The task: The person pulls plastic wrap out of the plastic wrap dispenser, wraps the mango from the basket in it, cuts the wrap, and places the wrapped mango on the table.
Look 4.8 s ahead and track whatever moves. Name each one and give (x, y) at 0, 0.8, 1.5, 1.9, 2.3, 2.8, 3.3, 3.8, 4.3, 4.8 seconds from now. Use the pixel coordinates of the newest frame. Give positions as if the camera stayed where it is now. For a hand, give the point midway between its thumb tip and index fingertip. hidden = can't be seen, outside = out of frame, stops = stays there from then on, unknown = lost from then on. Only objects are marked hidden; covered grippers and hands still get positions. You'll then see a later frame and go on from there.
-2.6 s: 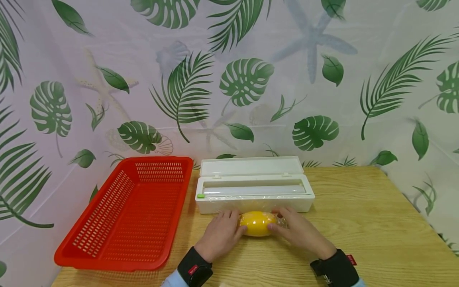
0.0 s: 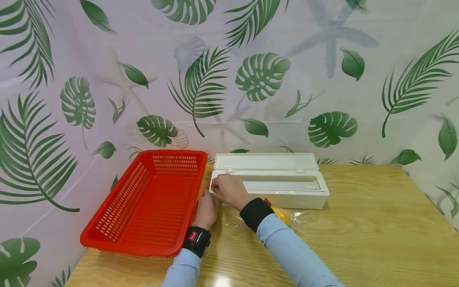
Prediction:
clear plastic wrap sheet: (296, 218) (295, 218) (243, 216) (245, 217) (248, 214) (254, 211) (258, 211) (260, 210) stops
right hand: (222, 185) (228, 185) (237, 185) (240, 185) (244, 185) (252, 186) (256, 185) (260, 186) (263, 186) (267, 186)

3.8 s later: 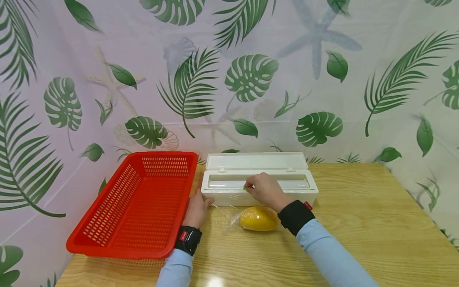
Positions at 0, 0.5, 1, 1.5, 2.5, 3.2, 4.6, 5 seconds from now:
green cutter slider: hidden hidden (252, 189) (254, 189) (258, 188) (261, 188) (276, 188) (281, 188)
right hand: (251, 185) (254, 186) (257, 185) (260, 185) (264, 185) (267, 185) (281, 185) (284, 185)

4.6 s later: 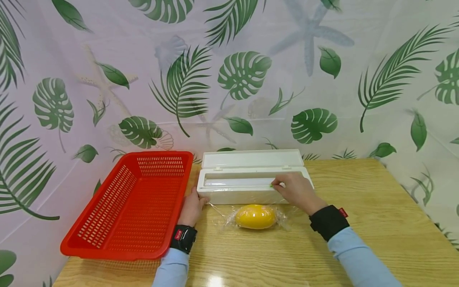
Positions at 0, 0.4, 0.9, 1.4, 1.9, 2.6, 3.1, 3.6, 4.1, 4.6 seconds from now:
green cutter slider: (272, 186) (276, 185) (280, 185) (283, 185) (286, 185) (293, 185) (295, 185) (297, 185) stops
right hand: (276, 183) (280, 183) (285, 183) (288, 183) (290, 183) (296, 183) (298, 183) (301, 183) stops

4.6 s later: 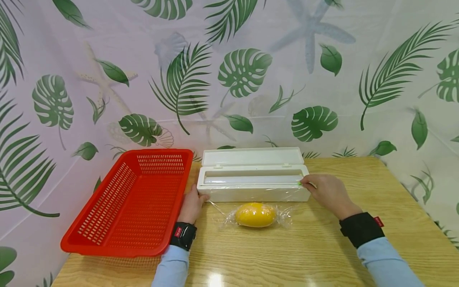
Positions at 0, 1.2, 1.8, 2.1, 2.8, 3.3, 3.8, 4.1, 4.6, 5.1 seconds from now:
clear plastic wrap sheet: (253, 204) (253, 204) (253, 204) (253, 205) (253, 204) (243, 207) (239, 209) (239, 210) (238, 212) (254, 206)
left hand: (215, 188) (214, 187) (215, 188) (214, 188) (213, 188) (214, 195) (215, 202) (217, 202) (213, 198) (252, 196)
right hand: (303, 180) (306, 181) (310, 181) (309, 181) (309, 180) (266, 208) stops

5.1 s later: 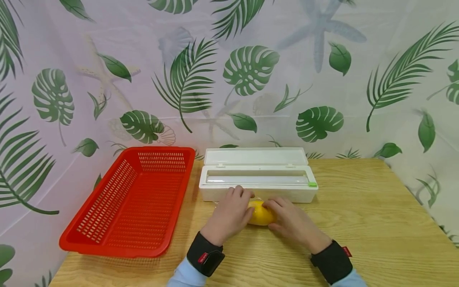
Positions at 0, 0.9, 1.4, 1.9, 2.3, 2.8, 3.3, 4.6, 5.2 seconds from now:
left hand: (256, 197) (256, 205) (255, 203) (254, 202) (257, 205) (254, 205) (254, 205) (252, 206) (250, 200)

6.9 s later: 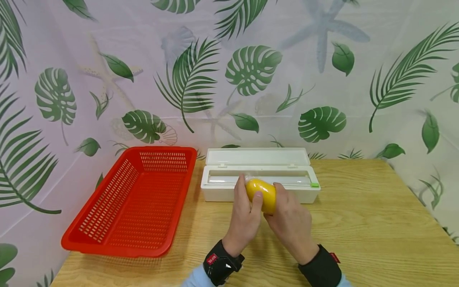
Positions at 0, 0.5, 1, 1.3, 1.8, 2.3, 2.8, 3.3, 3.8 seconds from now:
yellow mango: (262, 196) (257, 201) (254, 206) (254, 209) (255, 214) (255, 219) (256, 230) (254, 228) (256, 224)
clear plastic wrap sheet: (260, 193) (259, 201) (257, 207) (257, 211) (257, 218) (257, 224) (262, 246) (261, 247) (261, 243)
left hand: (257, 178) (260, 179) (261, 185) (262, 190) (258, 195) (258, 198) (259, 205) (256, 199) (262, 185)
right hand: (274, 193) (267, 198) (263, 204) (261, 208) (257, 216) (255, 224) (257, 232) stops

